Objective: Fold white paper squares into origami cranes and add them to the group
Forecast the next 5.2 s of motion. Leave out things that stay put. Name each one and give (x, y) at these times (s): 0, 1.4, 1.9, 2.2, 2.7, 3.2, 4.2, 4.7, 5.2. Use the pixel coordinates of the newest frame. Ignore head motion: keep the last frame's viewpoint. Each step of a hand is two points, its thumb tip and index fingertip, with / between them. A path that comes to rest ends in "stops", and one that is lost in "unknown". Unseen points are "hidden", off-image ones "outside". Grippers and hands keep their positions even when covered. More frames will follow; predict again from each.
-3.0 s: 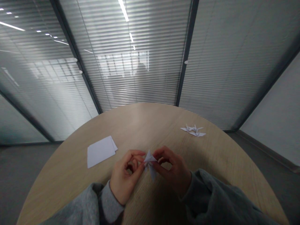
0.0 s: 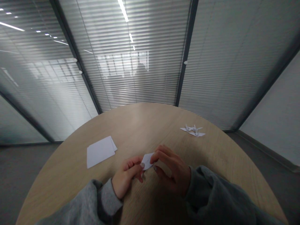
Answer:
partly folded white paper crane: (148, 161) (148, 162) (149, 159) (147, 155) (149, 155) (150, 155) (151, 154) (151, 155) (149, 155)
left hand: (148, 165)/(151, 166) (153, 168)/(157, 171) (155, 170)/(156, 168) (151, 163)/(151, 159) (153, 165)/(146, 164) (152, 163)/(148, 170) (152, 164)/(148, 170) (152, 165)/(147, 173) (152, 165)/(149, 172)
right hand: (156, 167)/(152, 165) (153, 160)/(154, 166) (153, 161)/(153, 165) (151, 159)/(156, 146) (148, 159)/(154, 164) (150, 158)/(156, 164) (151, 156)/(156, 162) (151, 156)/(156, 162) (149, 160)/(155, 164)

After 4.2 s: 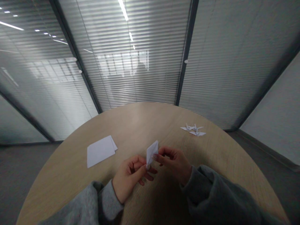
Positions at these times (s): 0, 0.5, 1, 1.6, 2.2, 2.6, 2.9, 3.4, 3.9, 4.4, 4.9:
partly folded white paper crane: (152, 153) (152, 154) (149, 154) (151, 154) (150, 154) (148, 157) (148, 160) (148, 162) (149, 164) stops
left hand: (152, 164)/(148, 169) (153, 164)/(148, 172) (153, 164)/(149, 171) (154, 165)/(151, 171) (154, 165)/(150, 173) (146, 159)/(147, 156) (143, 162)/(148, 163) (143, 162)/(146, 165) (145, 159)/(148, 163) (143, 155)/(149, 157) (147, 159)/(147, 159)
right hand: (152, 155)/(157, 161) (151, 155)/(156, 161) (149, 159)/(156, 163) (149, 158)/(154, 162) (152, 153)/(155, 160) (151, 159)/(154, 165) (153, 163)/(152, 166) (154, 161)/(155, 169) (152, 161)/(155, 170) (150, 164)/(156, 172) (151, 163)/(154, 169)

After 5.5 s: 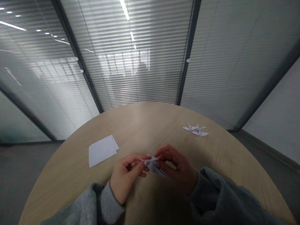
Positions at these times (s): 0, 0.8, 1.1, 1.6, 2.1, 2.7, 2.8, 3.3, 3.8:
partly folded white paper crane: (153, 164) (153, 163) (153, 164) (153, 165) (152, 166) (153, 165) (154, 166) (155, 170) (154, 165)
left hand: (150, 162)/(151, 160) (150, 158)/(151, 159) (149, 158)/(151, 161) (148, 163)/(152, 167) (147, 161)/(151, 170) (149, 162)/(151, 168) (150, 162)/(151, 169) (151, 163)/(150, 169) (156, 170)/(154, 176)
right hand: (155, 161)/(156, 158) (159, 160)/(157, 160) (158, 160)/(157, 159) (155, 163)/(157, 164) (156, 163)/(160, 167) (156, 164)/(157, 165) (155, 164)/(156, 165) (153, 164)/(159, 168) (155, 161)/(161, 163)

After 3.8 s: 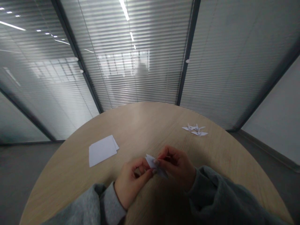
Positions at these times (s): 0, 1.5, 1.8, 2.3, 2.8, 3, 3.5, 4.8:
partly folded white paper crane: (154, 164) (152, 174) (151, 167) (154, 167) (154, 165) stops
left hand: (155, 170)/(154, 175) (151, 166)/(144, 180) (148, 161)/(145, 178) (152, 164)/(154, 182) (150, 163)/(151, 179) (150, 164)/(152, 179) (149, 166)/(151, 178) (150, 163)/(149, 177)
right hand: (155, 160)/(161, 162) (153, 169)/(159, 177) (151, 168)/(152, 177) (153, 164)/(156, 170) (155, 161)/(157, 166) (157, 158)/(159, 162) (155, 159)/(159, 163) (152, 160)/(156, 166)

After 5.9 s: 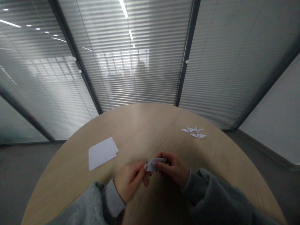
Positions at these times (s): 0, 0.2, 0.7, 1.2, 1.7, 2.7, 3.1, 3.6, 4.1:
partly folded white paper crane: (153, 164) (154, 167) (155, 169) (151, 171) stops
left hand: (147, 165)/(149, 180) (149, 168)/(150, 185) (149, 167)/(149, 184) (143, 169)/(141, 178) (143, 170)/(145, 173) (148, 169)/(148, 177) (147, 171)/(147, 178) (145, 171)/(146, 176) (144, 171)/(145, 177)
right hand: (151, 163)/(154, 165) (150, 165)/(154, 168) (152, 161)/(156, 169) (157, 167)/(152, 166) (153, 175)/(151, 174) (153, 171)/(154, 174) (154, 172)/(155, 174) stops

